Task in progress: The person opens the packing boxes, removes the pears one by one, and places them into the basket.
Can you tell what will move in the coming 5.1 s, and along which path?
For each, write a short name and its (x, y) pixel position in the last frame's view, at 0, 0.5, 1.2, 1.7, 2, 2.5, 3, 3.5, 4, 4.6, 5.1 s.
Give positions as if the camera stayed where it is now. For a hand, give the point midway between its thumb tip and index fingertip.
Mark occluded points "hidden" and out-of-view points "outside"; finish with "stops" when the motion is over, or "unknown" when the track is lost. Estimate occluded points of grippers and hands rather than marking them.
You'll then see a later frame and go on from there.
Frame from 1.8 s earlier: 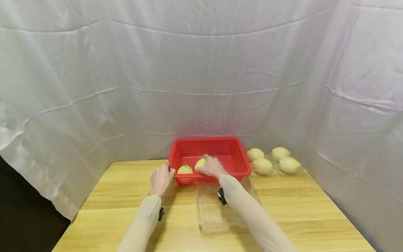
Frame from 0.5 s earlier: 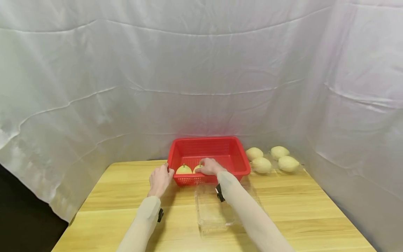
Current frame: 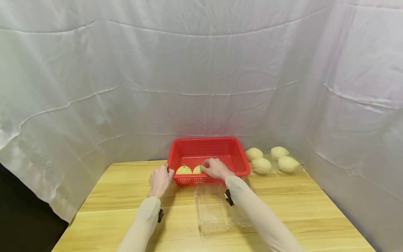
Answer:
clear plastic clamshell box: (225, 209) (225, 209) (225, 209) (225, 209) (225, 209) (225, 209) (224, 206) (207, 208) (184, 207) (157, 205) (139, 196)
left hand: (170, 172) (171, 172) (171, 166) (176, 170) (183, 178) (201, 197) (195, 209) (179, 207) (156, 206) (126, 198) (107, 194)
right hand: (202, 168) (210, 171) (228, 174) (236, 174) (240, 174) stops

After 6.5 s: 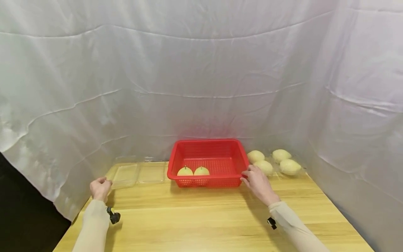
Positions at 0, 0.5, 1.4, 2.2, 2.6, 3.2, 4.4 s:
left hand: (110, 179) (107, 176) (144, 175) (169, 175) (174, 175) stops
right hand: (242, 177) (242, 176) (243, 176) (253, 170) (257, 168) stops

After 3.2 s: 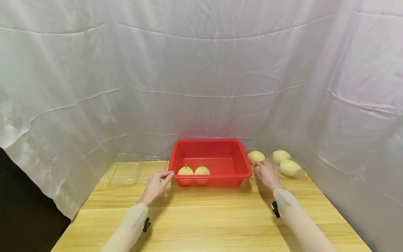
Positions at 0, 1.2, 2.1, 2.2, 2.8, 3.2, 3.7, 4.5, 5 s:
clear plastic clamshell box: (261, 163) (262, 171) (269, 186) (269, 188) (266, 195) (260, 198) (253, 201) (238, 209) (221, 210)
yellow pear: (256, 157) (255, 165) (261, 182) (260, 186) (258, 195) (253, 201) (246, 204) (233, 217) (217, 218)
yellow pear: hidden hidden (277, 191) (277, 191) (273, 194) (268, 193) (261, 191) (237, 195) (219, 196)
right hand: (256, 169) (257, 169) (275, 184) (277, 187) (270, 194) (255, 198) (242, 197) (227, 218) (212, 222)

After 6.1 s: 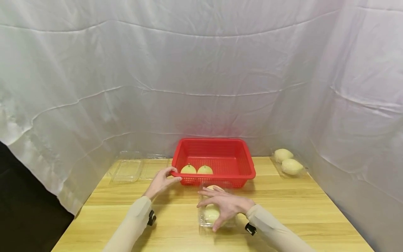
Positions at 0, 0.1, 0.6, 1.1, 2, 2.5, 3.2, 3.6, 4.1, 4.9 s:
yellow pear: (215, 193) (215, 193) (214, 193) (212, 192) (210, 193) (207, 192) (207, 191) (208, 192) stops
left hand: (181, 177) (181, 177) (182, 177) (181, 178) (199, 213) (194, 215) (195, 216) (197, 217) stops
right hand: (206, 218) (206, 218) (205, 217) (204, 213) (203, 213) (204, 211) (199, 213) stops

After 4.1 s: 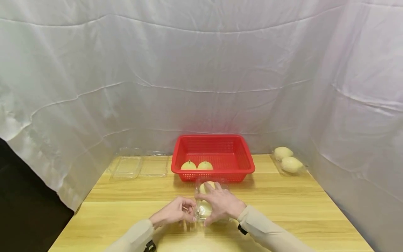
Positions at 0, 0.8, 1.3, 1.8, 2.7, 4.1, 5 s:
clear plastic clamshell box: (210, 201) (211, 203) (210, 204) (211, 204) (211, 203) (213, 204) (220, 202)
left hand: (198, 217) (198, 215) (196, 194) (197, 189) (200, 185) (197, 192) (198, 190)
right hand: (199, 211) (199, 212) (199, 213) (201, 213) (201, 211) (203, 210) (241, 184)

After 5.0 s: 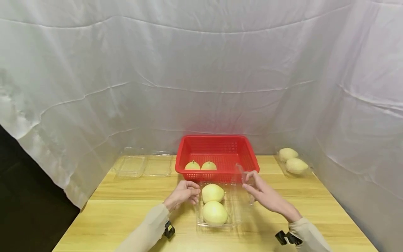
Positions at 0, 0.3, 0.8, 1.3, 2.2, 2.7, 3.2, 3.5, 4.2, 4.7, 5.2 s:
clear plastic clamshell box: (224, 202) (230, 203) stops
yellow pear: (215, 213) (215, 213) (215, 213) (215, 213) (215, 213) (216, 207) (217, 207) (217, 206) (213, 193) (199, 179) (194, 170)
left hand: (202, 191) (202, 190) (202, 188) (201, 188) (218, 202) (220, 207) (221, 206) (220, 204) (219, 192) (205, 169) (198, 157)
right hand: (246, 185) (258, 184) (265, 197) (263, 197) (242, 173) stops

